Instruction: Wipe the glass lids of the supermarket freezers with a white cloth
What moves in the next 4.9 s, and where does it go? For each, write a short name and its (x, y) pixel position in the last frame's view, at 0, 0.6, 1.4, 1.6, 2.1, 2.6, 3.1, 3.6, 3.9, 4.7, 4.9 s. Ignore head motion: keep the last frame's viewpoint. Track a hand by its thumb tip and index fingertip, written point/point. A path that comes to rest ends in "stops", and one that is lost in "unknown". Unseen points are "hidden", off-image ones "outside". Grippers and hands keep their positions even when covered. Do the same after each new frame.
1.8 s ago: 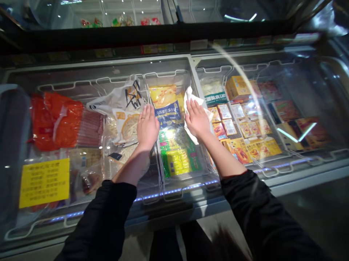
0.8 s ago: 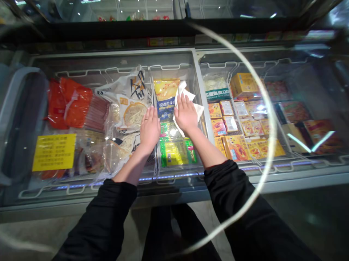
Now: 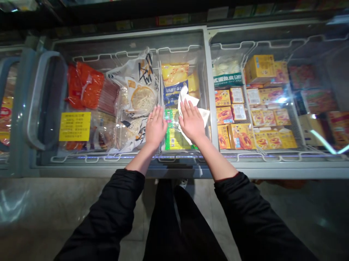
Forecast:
white cloth: (191, 115) (188, 121) (182, 141) (203, 138) (191, 133) (185, 119) (201, 129) (184, 140) (167, 123) (164, 131) (168, 139)
left hand: (164, 120)/(164, 107) (164, 120)/(163, 107) (163, 120)/(164, 107) (163, 120)/(163, 108) (163, 120)/(163, 108) (162, 120)/(164, 108) (162, 121)/(163, 108) (147, 126)/(153, 110) (143, 129)/(146, 115) (143, 129)/(148, 114) (143, 129)/(148, 113)
right hand: (180, 117)/(181, 103) (176, 124)/(178, 110) (174, 151)/(168, 136) (191, 144)/(189, 128) (180, 136)/(179, 122) (174, 122)/(178, 108) (191, 128)/(194, 114) (175, 148)/(168, 134) (156, 129)/(159, 115) (153, 135)/(155, 121) (160, 146)/(156, 132)

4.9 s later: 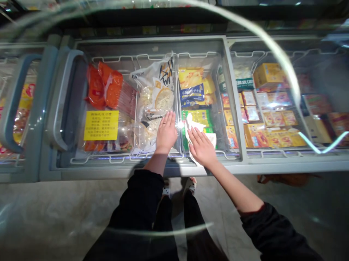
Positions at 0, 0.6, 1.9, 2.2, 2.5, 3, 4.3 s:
white cloth: (198, 136) (197, 138) (198, 125) (201, 102) (193, 115) (197, 99) (195, 96)
left hand: (173, 127)/(178, 112) (173, 127)/(177, 110) (171, 127)/(176, 113) (171, 126)/(176, 112) (171, 126)/(176, 109) (172, 127)/(178, 111) (167, 118)/(174, 106)
right hand: (190, 144)/(185, 131) (190, 147)/(184, 135) (190, 128)/(186, 115) (190, 103)/(194, 91) (184, 117)/(182, 105) (185, 100)/(187, 89) (184, 96)/(183, 85)

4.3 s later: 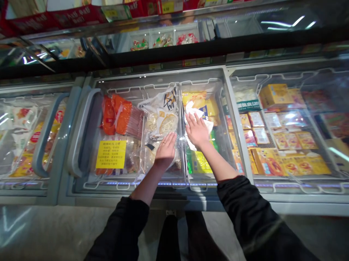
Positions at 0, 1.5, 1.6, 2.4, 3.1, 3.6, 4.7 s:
white cloth: (197, 125) (201, 120) (204, 113) (197, 106) (194, 100) (199, 105) (198, 94)
left hand: (169, 147)/(177, 135) (174, 123)/(176, 111) (175, 123)/(176, 112) (175, 122)/(176, 110) (173, 123)/(177, 105) (173, 117)/(178, 100) (174, 93)/(175, 85)
right hand: (186, 126)/(185, 115) (192, 121)/(191, 111) (195, 111)/(200, 101) (189, 105)/(194, 96) (185, 100)/(188, 91) (190, 104)/(194, 93) (189, 92)/(191, 85)

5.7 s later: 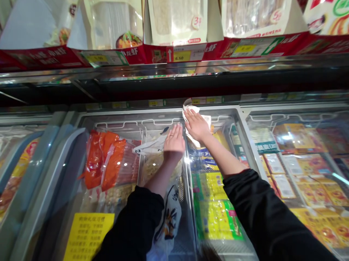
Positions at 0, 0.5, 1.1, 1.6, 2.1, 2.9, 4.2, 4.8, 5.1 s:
white cloth: (196, 123) (200, 127) (194, 131) (183, 138) (173, 132) (191, 156) (189, 195) (188, 215) (187, 191)
left hand: (180, 138)/(185, 123) (177, 136)/(178, 124) (160, 135)/(163, 123) (153, 137)/(155, 125) (155, 137)/(156, 125) (154, 137)/(156, 125) (152, 181)/(156, 164) stops
right hand: (186, 121)/(184, 111) (191, 123)/(192, 114) (184, 130)/(183, 119) (174, 140)/(168, 129) (166, 133)/(163, 122) (180, 153)/(180, 140) (176, 197)/(174, 178) (177, 213)/(173, 191) (175, 191)/(177, 172)

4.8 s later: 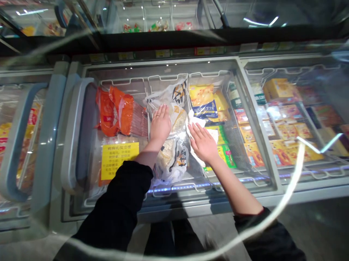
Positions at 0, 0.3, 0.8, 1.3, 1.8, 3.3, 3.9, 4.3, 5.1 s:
white cloth: (200, 138) (198, 124) (207, 134) (199, 163) (196, 157) (184, 194) (179, 198) (177, 194) (173, 184)
left hand: (168, 117)/(170, 106) (168, 117)/(171, 106) (168, 128)/(171, 116) (171, 140)/(172, 128) (170, 143)/(172, 131) (173, 209)/(176, 187) (180, 205)/(182, 183) (181, 190)/(184, 171) (175, 180)/(176, 160)
right hand: (191, 139)/(187, 124) (188, 125)/(188, 112) (197, 135)/(197, 121) (191, 168)/(182, 155) (185, 161)/(182, 145) (183, 200)/(181, 176) (199, 196)/(196, 176) (194, 192)/(192, 172) (186, 176)/(185, 157)

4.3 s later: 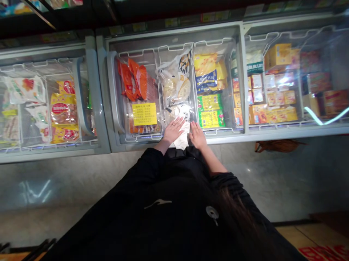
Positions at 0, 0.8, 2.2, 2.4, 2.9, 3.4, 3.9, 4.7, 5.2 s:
white cloth: (179, 133) (177, 128) (174, 98) (171, 89) (174, 90) (166, 88) (160, 73) (168, 64) (165, 54)
left hand: (182, 131)/(184, 121) (179, 125)/(180, 114) (179, 97)/(177, 88) (172, 88)/(170, 79) (178, 88)/(176, 80) (166, 89)/(164, 77) (160, 75)/(158, 60) (171, 67)/(170, 51) (167, 52)/(165, 42)
right hand: (190, 132)/(190, 123) (185, 123)/(185, 113) (182, 95)/(182, 86) (183, 93)/(182, 84) (180, 82)/(179, 74) (179, 76)/(178, 67) (181, 69)/(180, 61) (179, 65)/(179, 53) (181, 67)/(178, 52)

